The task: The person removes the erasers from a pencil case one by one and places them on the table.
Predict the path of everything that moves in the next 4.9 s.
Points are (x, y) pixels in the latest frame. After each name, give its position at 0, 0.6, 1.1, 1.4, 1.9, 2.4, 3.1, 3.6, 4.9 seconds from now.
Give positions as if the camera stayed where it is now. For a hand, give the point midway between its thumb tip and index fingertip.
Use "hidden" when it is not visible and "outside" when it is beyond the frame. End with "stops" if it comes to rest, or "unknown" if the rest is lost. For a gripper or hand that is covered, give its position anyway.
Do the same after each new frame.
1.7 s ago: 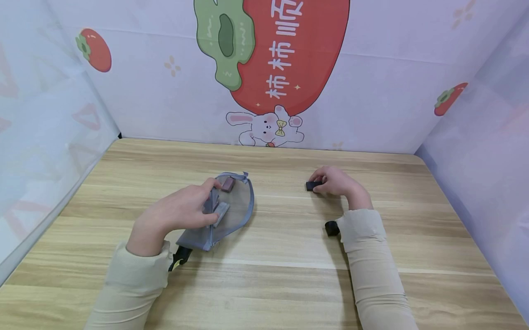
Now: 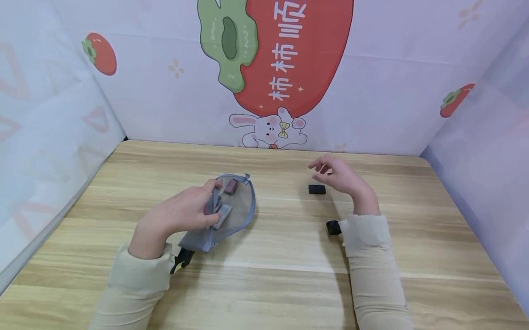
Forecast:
right hand: (313, 173) (298, 171) (286, 176) (277, 180) (260, 190) (244, 201) (232, 212) (225, 216) (228, 220)

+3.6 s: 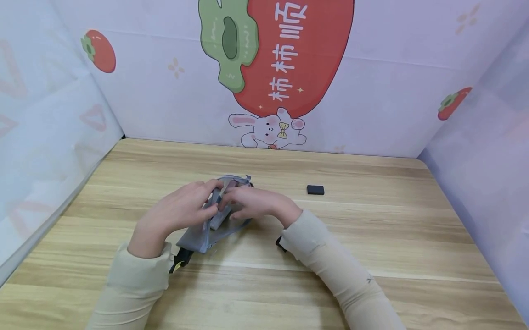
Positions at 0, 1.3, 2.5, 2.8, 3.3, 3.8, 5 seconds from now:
white eraser: (220, 218) (225, 220) (226, 219) (228, 217) (229, 216) (233, 214) (242, 207)
right hand: (224, 216) (227, 220) (227, 219) (230, 218) (231, 217) (233, 215) (243, 209)

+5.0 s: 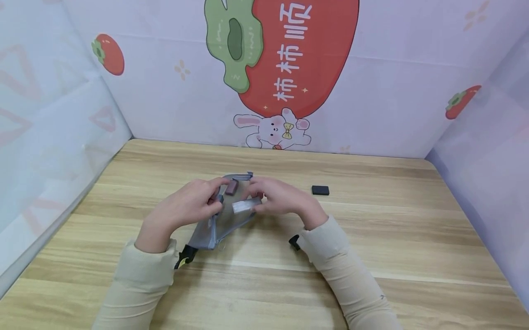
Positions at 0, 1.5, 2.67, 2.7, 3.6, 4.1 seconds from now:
white eraser: (246, 205) (263, 192) (283, 180) (283, 180) (299, 172) (309, 168)
right hand: (247, 207) (264, 194) (283, 182) (284, 182) (299, 174) (310, 171)

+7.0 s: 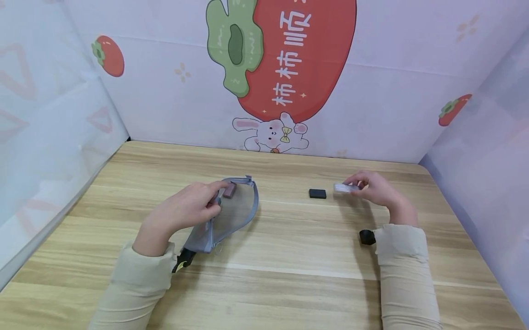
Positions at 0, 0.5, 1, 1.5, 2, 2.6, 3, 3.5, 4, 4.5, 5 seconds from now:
right hand: (350, 190) (347, 191) (347, 194) (346, 195) (345, 197) (344, 197) (344, 196) (343, 192) (337, 188) (328, 185) (316, 184)

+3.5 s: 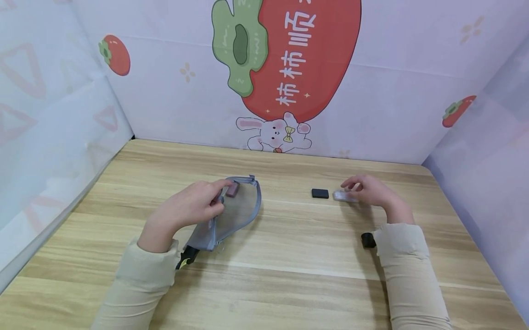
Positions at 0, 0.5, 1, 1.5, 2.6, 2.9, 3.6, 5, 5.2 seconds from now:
right hand: (346, 192) (340, 188) (331, 185) (319, 184) (294, 187) (288, 188) (274, 192) (238, 204) (234, 206)

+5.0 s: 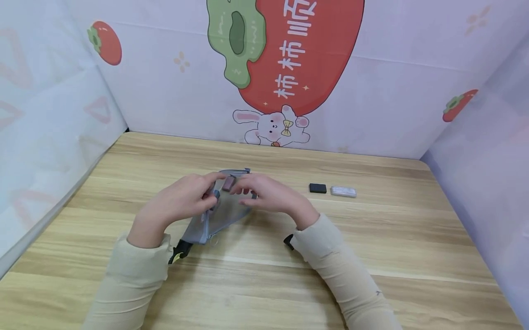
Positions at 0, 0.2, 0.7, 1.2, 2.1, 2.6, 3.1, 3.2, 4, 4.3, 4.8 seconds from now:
blue eraser: (216, 195) (216, 195) (216, 195) (216, 195) (218, 206) (218, 207) (219, 207) (218, 208) (221, 203) (222, 205) (225, 208)
right hand: (235, 200) (230, 201) (221, 205) (219, 204) (219, 204) (218, 208) (219, 208) (219, 209) (221, 204) (222, 206) (225, 208)

